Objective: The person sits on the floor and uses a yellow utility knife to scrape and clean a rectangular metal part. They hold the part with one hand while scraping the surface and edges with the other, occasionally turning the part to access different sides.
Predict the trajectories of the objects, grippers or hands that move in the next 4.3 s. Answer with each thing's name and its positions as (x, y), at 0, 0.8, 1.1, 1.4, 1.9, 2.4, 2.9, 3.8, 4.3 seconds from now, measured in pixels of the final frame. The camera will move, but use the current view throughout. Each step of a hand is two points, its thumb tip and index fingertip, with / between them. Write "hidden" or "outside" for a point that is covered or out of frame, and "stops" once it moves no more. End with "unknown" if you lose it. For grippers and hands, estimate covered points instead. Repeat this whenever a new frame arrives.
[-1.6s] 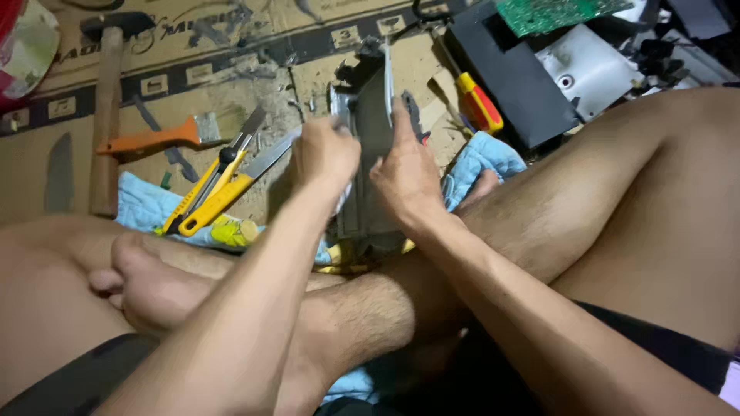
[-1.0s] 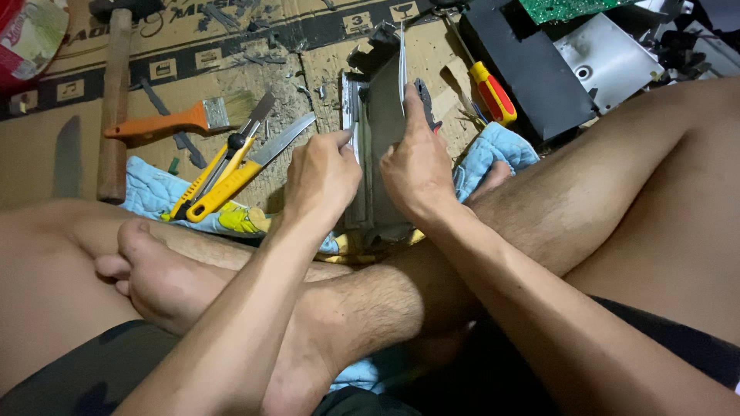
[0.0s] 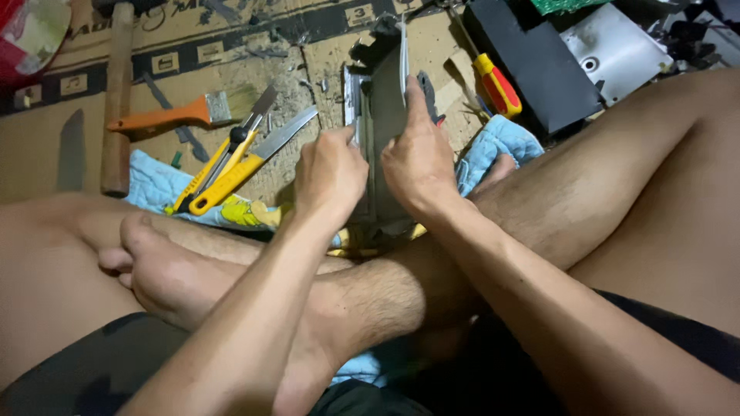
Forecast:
left hand: (350, 155)/(356, 142) (350, 160)/(357, 143) (355, 153)/(366, 140) (352, 135)/(362, 125) (343, 140)/(354, 127) (338, 140)/(357, 131) (336, 119)/(349, 112) (331, 142)/(349, 128) (312, 141)/(339, 124)
right hand: (397, 146)/(405, 82) (399, 147)/(408, 79) (400, 150)/(411, 80) (393, 148)/(409, 81) (402, 149)/(414, 82) (399, 147)/(409, 80) (396, 146)/(407, 81) (409, 124)/(411, 83) (421, 123)/(415, 103)

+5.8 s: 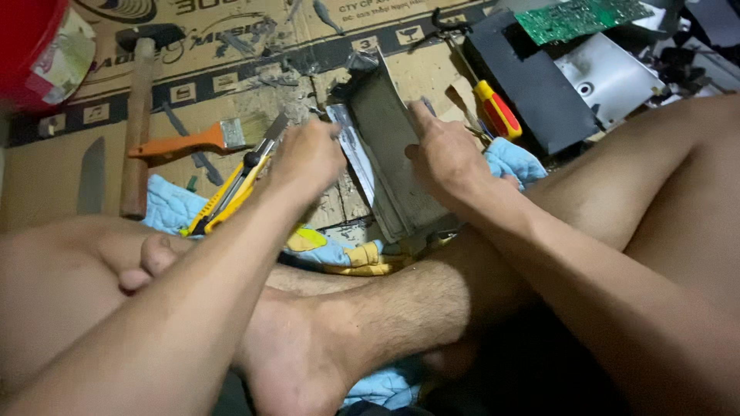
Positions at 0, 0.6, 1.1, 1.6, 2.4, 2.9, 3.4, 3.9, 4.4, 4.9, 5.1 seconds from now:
left hand: (335, 153)/(341, 147) (338, 151)/(343, 127) (328, 156)/(340, 129) (334, 143)/(342, 136) (334, 133)/(333, 119) (329, 151)/(342, 132) (345, 142)/(348, 144) (356, 168)/(362, 158) (343, 118)/(353, 132) (334, 131)/(343, 123) (328, 138)/(338, 134)
right hand: (407, 156)/(408, 114) (390, 160)/(422, 151) (426, 156)/(403, 129) (415, 153)/(402, 108) (409, 161)/(397, 110) (397, 166)/(416, 116) (411, 158)/(398, 121) (413, 166)/(399, 117) (416, 160)/(395, 129) (417, 167)/(402, 122) (421, 162)/(411, 120)

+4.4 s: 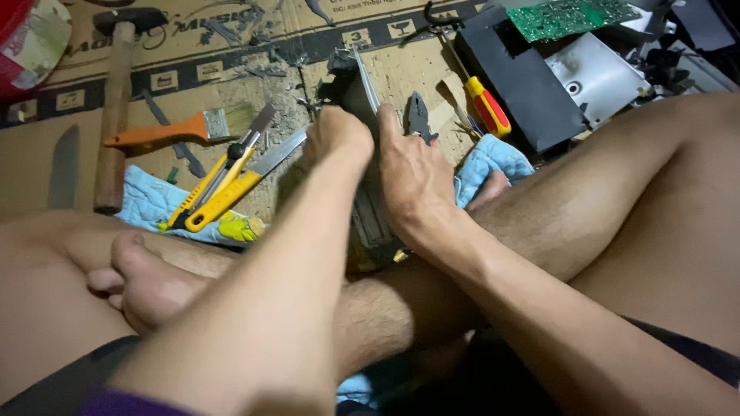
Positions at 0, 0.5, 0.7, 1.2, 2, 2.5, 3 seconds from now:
left hand: (330, 113)/(341, 128) (321, 127)/(331, 119) (315, 134)/(325, 130) (334, 168)/(341, 156) (343, 185)/(347, 167) (342, 169)/(344, 156) (332, 165)/(341, 157)
right hand: (404, 157)/(383, 125) (405, 164)/(391, 118) (409, 160)/(400, 116) (415, 158)/(395, 117) stops

